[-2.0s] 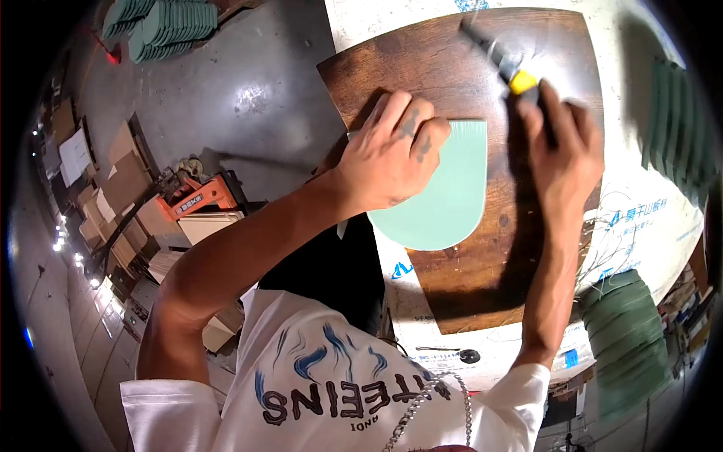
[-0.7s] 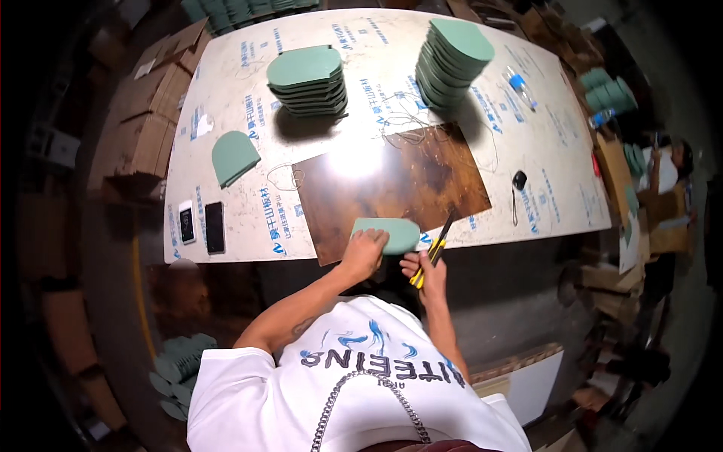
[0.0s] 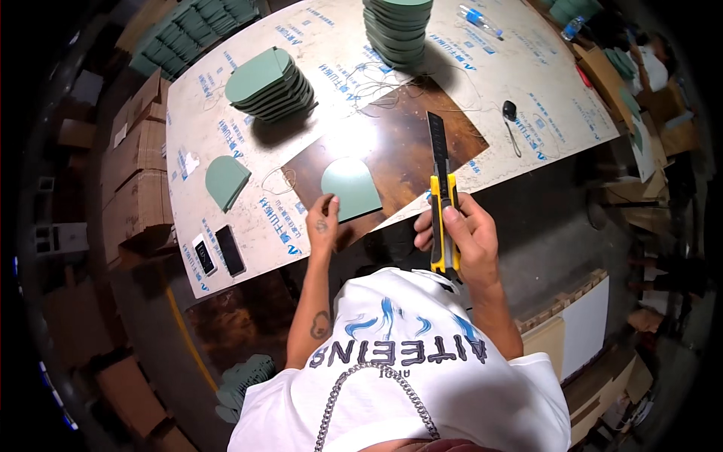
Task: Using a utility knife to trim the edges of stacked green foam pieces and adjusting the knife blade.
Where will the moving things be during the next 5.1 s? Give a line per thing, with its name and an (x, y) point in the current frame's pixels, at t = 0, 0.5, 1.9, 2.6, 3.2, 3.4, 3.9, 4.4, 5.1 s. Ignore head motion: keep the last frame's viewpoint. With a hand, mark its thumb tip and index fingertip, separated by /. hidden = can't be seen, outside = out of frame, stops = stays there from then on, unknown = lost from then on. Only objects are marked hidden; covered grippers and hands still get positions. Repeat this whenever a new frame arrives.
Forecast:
yellow and black utility knife: (443, 194) (388, 234) (378, 273) (381, 293) (378, 280) (377, 277) (369, 261) (377, 263) (443, 209)
left hand: (335, 198)/(332, 196) (378, 249)/(382, 221) (317, 211)/(330, 238) (306, 232)/(328, 259) (300, 233)/(337, 251) (325, 261)/(352, 254) (351, 272)/(360, 250) (353, 259)/(361, 239) (367, 178)/(344, 145)
right hand: (449, 207)/(432, 204) (390, 260)/(386, 270) (385, 314)/(375, 321) (389, 336)/(373, 335) (385, 302)/(373, 304) (383, 298)/(371, 302) (372, 275)/(362, 290) (380, 280)/(364, 286) (443, 215)/(428, 213)

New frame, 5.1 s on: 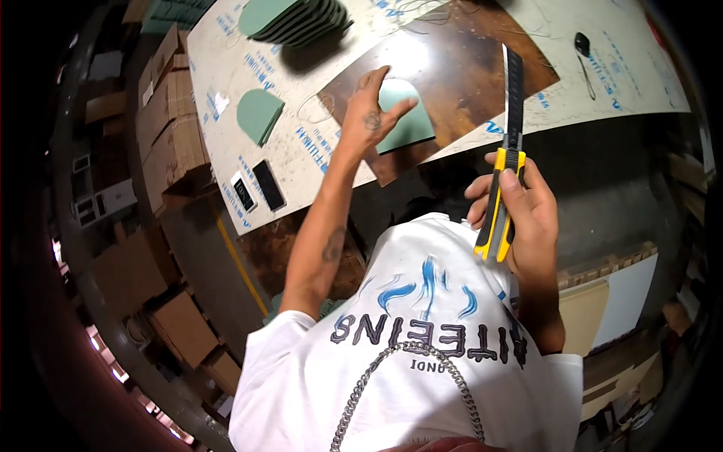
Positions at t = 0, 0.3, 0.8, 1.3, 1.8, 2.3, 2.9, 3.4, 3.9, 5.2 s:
yellow and black utility knife: (509, 159) (547, 177) (457, 183) (448, 194) (447, 194) (416, 193) (419, 200) (421, 203) (436, 190) (455, 177)
green arch-shaped foam piece: (401, 116) (404, 117) (405, 129) (426, 145) (427, 141) (425, 143) (424, 147) (423, 148) (424, 145) (421, 137)
left hand: (416, 105)/(386, 66) (407, 143)/(398, 92) (413, 119)/(408, 83) (427, 107)/(436, 99) (443, 117)/(450, 107) (430, 104)/(435, 98) (435, 109)/(438, 100) (430, 109)/(439, 102) (422, 110)/(440, 103) (416, 118)/(412, 100)
right hand: (509, 169)/(489, 161) (548, 173)/(537, 168) (443, 172)/(444, 175) (439, 179)/(441, 180) (437, 186)/(437, 188) (405, 204)/(426, 198) (409, 209)/(431, 207) (410, 212)/(433, 207) (425, 199)/(448, 192) (448, 189)/(466, 183)

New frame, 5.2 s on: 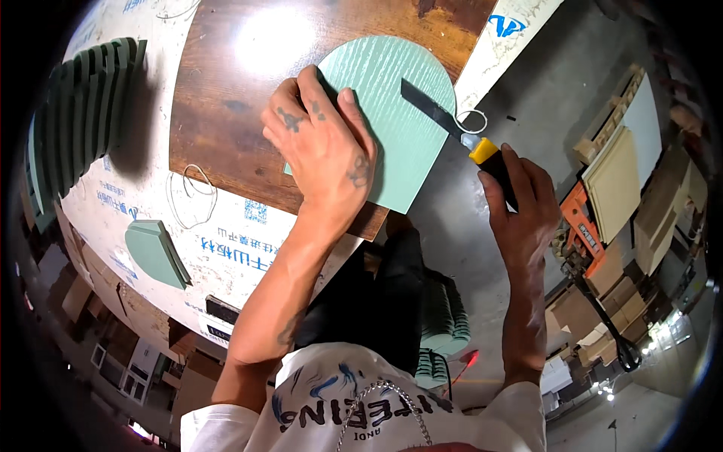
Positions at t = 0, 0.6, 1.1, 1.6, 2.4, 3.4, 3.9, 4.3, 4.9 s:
yellow and black utility knife: (480, 149) (477, 85) (448, 48) (450, 38) (453, 56) outside outside (324, 2) (186, 56)
green arch-shaped foam piece: (382, 122) (380, 118) (375, 117) (364, 114) (338, 79) (332, 76) (319, 76) (314, 77) (328, 70)
left hand: (348, 94)/(314, 68) (346, 100)/(312, 70) (340, 110)/(293, 86) (404, 200)/(321, 154) (291, 101)/(250, 111) (294, 112)/(258, 114) (312, 111)/(290, 111) (318, 102)/(294, 108) (323, 98)/(286, 91)
right hand: (481, 177)/(505, 150) (493, 114)/(497, 75) (484, 63)/(453, 21) (482, 51)/(453, 12) (486, 85)/(470, 34) (439, 9)/outside outside outside (205, 43)/(179, 39)

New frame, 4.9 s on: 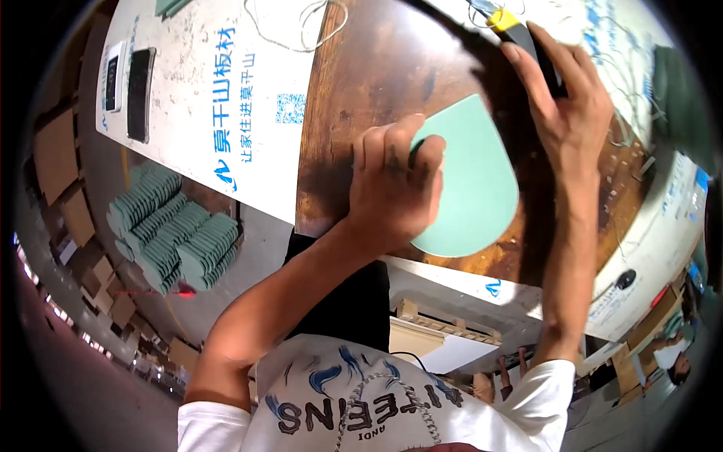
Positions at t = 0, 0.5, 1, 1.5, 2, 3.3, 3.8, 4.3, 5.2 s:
yellow and black utility knife: (504, 21) (549, 208) (560, 224) (566, 228) (566, 228) hidden hidden hidden hidden
green arch-shaped foam piece: (458, 179) (449, 181) (437, 175) (418, 232) (484, 279) hidden hidden hidden hidden
left hand: (427, 163)/(439, 138) (470, 170)/(477, 108) (448, 184)/(484, 140) (413, 223)/(439, 162) (547, 230)/(531, 200) unknown
right hand: (518, 61)/(535, 33) (538, 229)/(553, 222) (537, 241)/(547, 242) (442, 259)/(457, 261) (534, 299)/(529, 281) unknown

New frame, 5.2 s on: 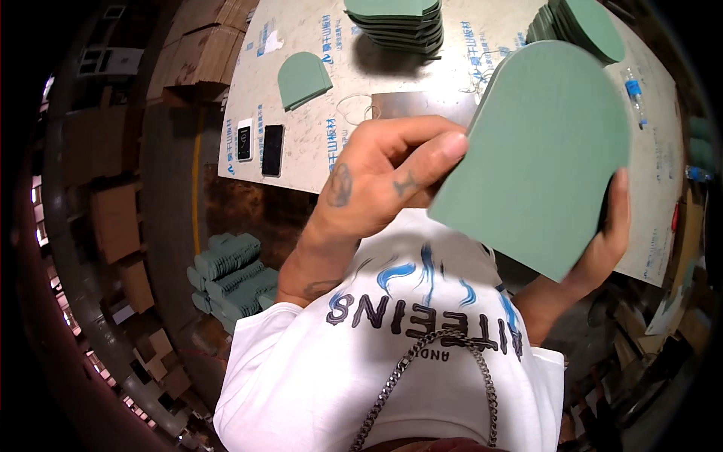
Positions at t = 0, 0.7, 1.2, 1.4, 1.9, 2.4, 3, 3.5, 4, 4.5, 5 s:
green arch-shaped foam piece: (535, 160) (511, 120) (531, 134) (521, 141) (528, 215) (529, 220) (534, 220) (532, 224) (528, 218) (533, 224) (521, 221)
left hand: (454, 136)/(473, 149) (426, 142)/(413, 69) (431, 183)/(430, 99) (435, 174)/(424, 90) (489, 152)/(492, 126) (447, 114)/(463, 92) (462, 145)/(464, 117) (446, 150)/(455, 121) (449, 153)/(462, 119) (447, 145)/(457, 116) (435, 145)/(443, 115)
right hand: (611, 178)/(607, 150) (539, 195)/(544, 198) (547, 206)/(564, 214) (571, 225)/(594, 173) (581, 233)/(596, 183) (589, 244)/(599, 193) (580, 256)/(606, 208) unknown

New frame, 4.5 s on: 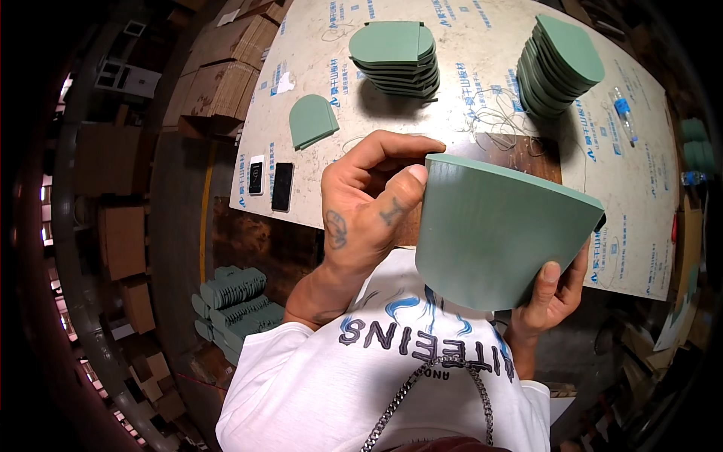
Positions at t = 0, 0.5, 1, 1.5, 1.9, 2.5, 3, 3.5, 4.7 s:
green arch-shaped foam piece: (500, 233) (495, 235) (488, 224) (501, 218) (497, 218) (490, 181) (519, 206) (500, 205) (493, 244)
left hand: (421, 170)/(433, 148) (411, 171)/(421, 148) (385, 136)/(381, 116) (404, 171)/(412, 142) (412, 163)/(420, 140) (504, 258)/(457, 132) (467, 195)/(490, 177) (432, 184)/(455, 164) (438, 217)/(436, 187)

